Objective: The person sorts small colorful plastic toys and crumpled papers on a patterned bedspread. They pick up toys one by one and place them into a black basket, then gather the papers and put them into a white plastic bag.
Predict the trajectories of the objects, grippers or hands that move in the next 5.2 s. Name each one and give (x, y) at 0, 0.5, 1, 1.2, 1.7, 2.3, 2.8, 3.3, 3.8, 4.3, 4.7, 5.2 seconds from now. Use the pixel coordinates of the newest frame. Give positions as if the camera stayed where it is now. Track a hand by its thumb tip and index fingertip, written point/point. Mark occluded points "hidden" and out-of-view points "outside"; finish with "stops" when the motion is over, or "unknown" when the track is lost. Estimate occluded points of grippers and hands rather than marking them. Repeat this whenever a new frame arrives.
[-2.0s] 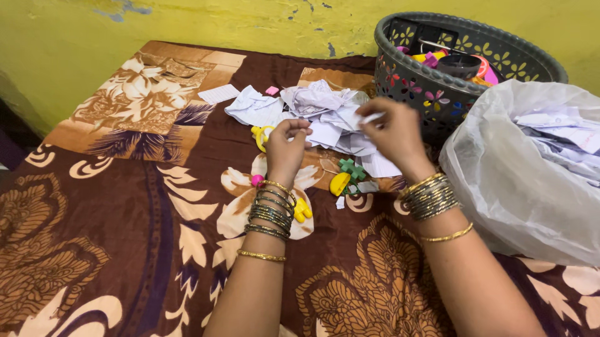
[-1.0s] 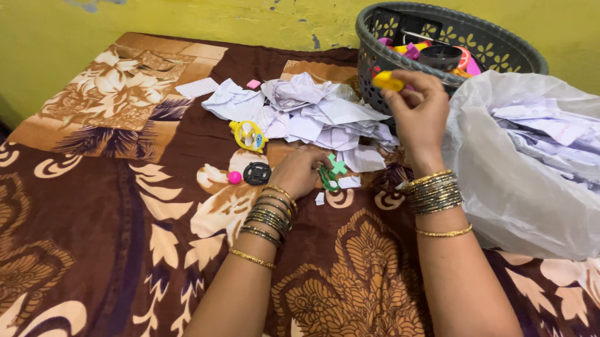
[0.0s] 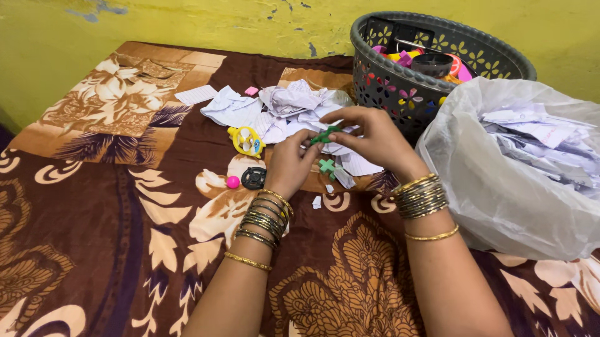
dark green plastic toy: (325, 136) (369, 88) hidden hidden hidden hidden hidden hidden hidden hidden hidden hidden
mint green cross-shaped toy: (327, 166) (327, 166) (330, 167) (332, 153) (326, 129) (328, 120) (432, 55) hidden hidden hidden hidden hidden
left hand: (322, 145)/(317, 138) (326, 172)/(330, 156) (324, 179)/(324, 157) (323, 164)/(325, 141) (325, 142)/(315, 122) (323, 137)/(309, 111) (317, 136)/(313, 119) (303, 139)/(305, 132) (298, 174)/(297, 172) (297, 161)/(297, 162) (238, 137)/(241, 134) (227, 145)/(227, 145)
right hand: (331, 137)/(325, 121) (387, 91)/(381, 87) (411, 96)/(422, 63) (406, 92)/(406, 73) (334, 137)/(329, 119) (343, 124)/(341, 114) (400, 91)/(431, 54) (363, 102)/(362, 88) (306, 175)/(296, 154) (306, 168)/(306, 161) (385, 80)/(389, 71) (399, 57)/(396, 49)

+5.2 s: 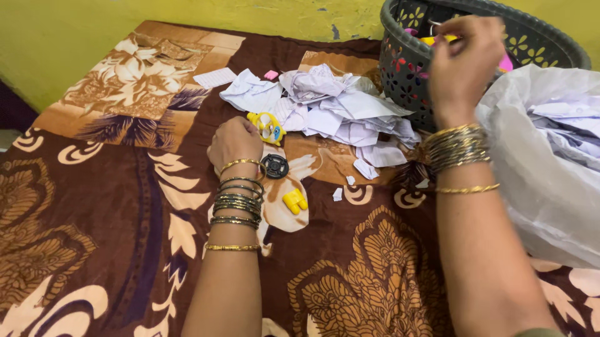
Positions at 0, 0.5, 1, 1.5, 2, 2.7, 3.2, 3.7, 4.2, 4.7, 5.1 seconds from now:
yellow toy clock: (268, 128) (264, 129) (304, 114) (465, 19) (460, 27) (453, 40) stops
beige toy block: hidden hidden (262, 124) (266, 118) (270, 112) (370, 73) (485, 50) (487, 63) stops
black toy wheel: (274, 167) (274, 167) (274, 167) (274, 167) (274, 167) (274, 167) (274, 167) (274, 167) (283, 163) (436, 42) (459, 49)
pink ball: (253, 168) (253, 168) (253, 168) (253, 168) (253, 168) (253, 168) (253, 168) (253, 168) (258, 169) (283, 120) (293, 118)
left hand: (251, 129)/(250, 129) (252, 137)/(246, 110) (249, 127)/(248, 111) (271, 144)/(264, 120) (277, 113)/(268, 95) (292, 108)/(294, 106) (276, 119)/(277, 112) (228, 137)/(225, 135) (261, 158)/(255, 158) (300, 118)/(292, 116) (303, 118)/(297, 117)
right hand: (445, 40)/(444, 29) (286, 143)/(280, 127) (305, 121)/(303, 113) (456, 46)/(462, 32) (426, 61)/(425, 48) (368, 84)/(367, 57) (463, 61)/(530, 10) (311, 121)/(304, 110) (283, 176)/(276, 147) (421, 57)/(433, 54) (451, 65)/(462, 39)

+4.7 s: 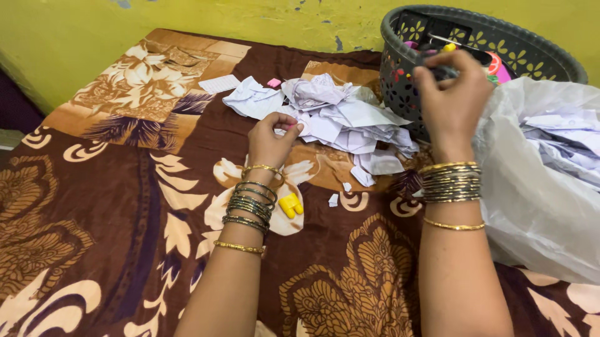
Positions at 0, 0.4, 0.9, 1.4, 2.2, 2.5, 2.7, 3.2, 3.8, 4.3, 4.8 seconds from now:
black toy wheel: (431, 56) (453, 64) (443, 61) stops
pink ball: (284, 126) (293, 125) (325, 134) (410, 73) (463, 60) (454, 66) (449, 71) stops
yellow two-pronged toy: (291, 205) (291, 205) (291, 205) (291, 205) (302, 187) (314, 153) (317, 139) (324, 130) (462, 59) (479, 73) (479, 73)
left hand: (301, 125)/(293, 123) (304, 125)/(298, 123) (319, 123)/(316, 111) (315, 179)/(292, 161) (304, 193)/(308, 180) (320, 151)/(317, 137) (320, 133)/(314, 117) (321, 124)/(308, 106) (308, 114)/(311, 112) (320, 117)/(321, 113) (443, 171)/(445, 147)
right hand: (418, 69)/(430, 67) (448, 78)/(458, 54) (325, 127)/(315, 111) (404, 77)/(403, 66) (438, 77)/(475, 35) (410, 71)/(427, 43) (338, 121)/(337, 89) (321, 141)/(314, 116) (439, 72)/(466, 41) (421, 63)/(420, 52) outside

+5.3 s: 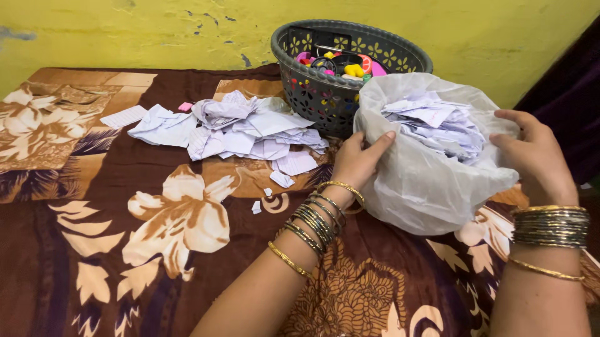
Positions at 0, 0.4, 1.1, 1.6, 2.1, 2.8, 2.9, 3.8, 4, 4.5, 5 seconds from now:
white plastic bag of papers: (433, 152) (378, 136) (102, 155) (90, 152) stops
tiny white paper scrap: (256, 207) (256, 207) (256, 207) (256, 207) (258, 204) (260, 201) (258, 195) (249, 173) (248, 167) (246, 150) hidden
tiny grey-white paper scrap: (333, 187) (333, 187) (333, 187) hidden hidden (333, 194) (332, 195) (313, 151) (283, 151) (250, 147) hidden
left hand: (389, 137)/(379, 149) (322, 109)/(319, 113) outside/(29, 153) outside (254, 182)/(261, 179) (266, 211)/(264, 203) (268, 203)/(264, 198) (253, 174)/(256, 169) (251, 166)/(253, 163) (251, 163)/(237, 150) (245, 166)/(241, 158)
right hand: (491, 138)/(498, 115) (442, 115)/(444, 89) (178, 129)/(179, 95) (230, 157)/(227, 148) (262, 215)/(258, 197) (337, 190)/(340, 184) (336, 194)/(336, 186) (318, 148)/(319, 145) (284, 151)/(284, 149) (250, 153)/(253, 153) (131, 110)/(106, 91)

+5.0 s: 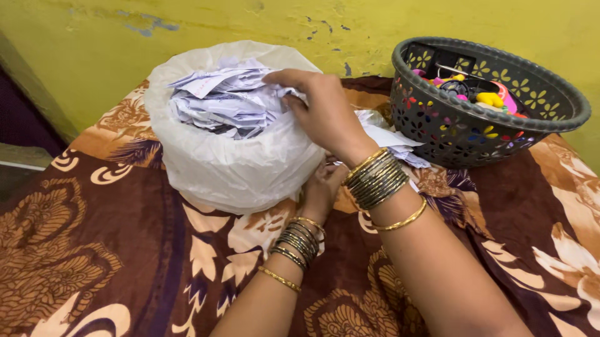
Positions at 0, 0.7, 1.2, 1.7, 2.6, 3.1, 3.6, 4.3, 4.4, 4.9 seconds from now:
small folded white paper: (378, 195) (378, 195) (381, 203) (372, 176) (246, 106) hidden hidden hidden hidden hidden
large folded white paper: (389, 138) (389, 138) (389, 138) (389, 138) (389, 138) (389, 138) (389, 138) (399, 138) (413, 125) (306, 37)
left hand: (347, 167)/(342, 158) (364, 195)/(371, 186) (375, 207)/(378, 195) (376, 182)/(374, 172) (244, 102)/(257, 101) (251, 138)/(255, 132) (277, 73)/(296, 77) (375, 147)/(381, 142) (381, 137)/(386, 129) (277, 48)/(256, 3)
right hand: (285, 95)/(271, 74) (390, 183)/(387, 176) (386, 206)/(382, 194) (388, 178)/(382, 166) (398, 144)/(391, 138) (390, 155)/(383, 149) (390, 164)/(396, 162) (419, 153)/(422, 151) (425, 152)/(430, 149) (422, 155)/(425, 147)

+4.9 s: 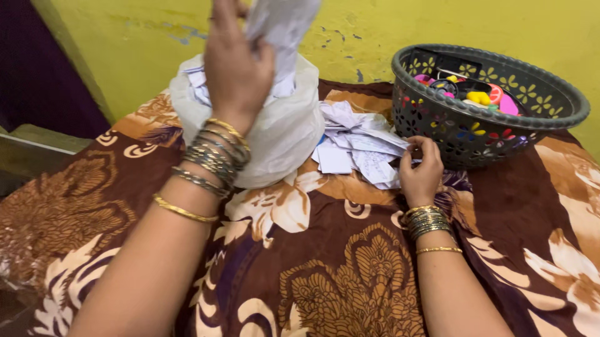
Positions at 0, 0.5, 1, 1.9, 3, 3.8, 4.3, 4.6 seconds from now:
white plastic bag of papers: (258, 122) (258, 122) (258, 122) (258, 122) (258, 122) (258, 122) (258, 122) (235, 111)
large folded white paper: (281, 28) (253, 83) (265, 91) hidden hidden hidden hidden hidden
white paper piece: (335, 158) (335, 158) (333, 161) (250, 78) (260, 82) (256, 70) stops
lined white paper sheet: (377, 141) (377, 141) (377, 141) (377, 141) (377, 141) (378, 142) (390, 87) (350, 42)
left hand: (259, 37)/outside (265, 100)/(250, 99) (263, 118)/(243, 103) (243, 97)/(251, 58) (260, 97)/(257, 86) (334, 108)/(344, 106) (322, 114)/(336, 103) (298, 118)/(281, 97)
right hand: (409, 150)/(411, 142) (376, 156)/(373, 147) (350, 163)/(345, 153) (265, 77)/(259, 68) (268, 89)/(271, 104) (390, 149)/(392, 134) (424, 92)/(425, 85) (386, 64)/(382, 48)

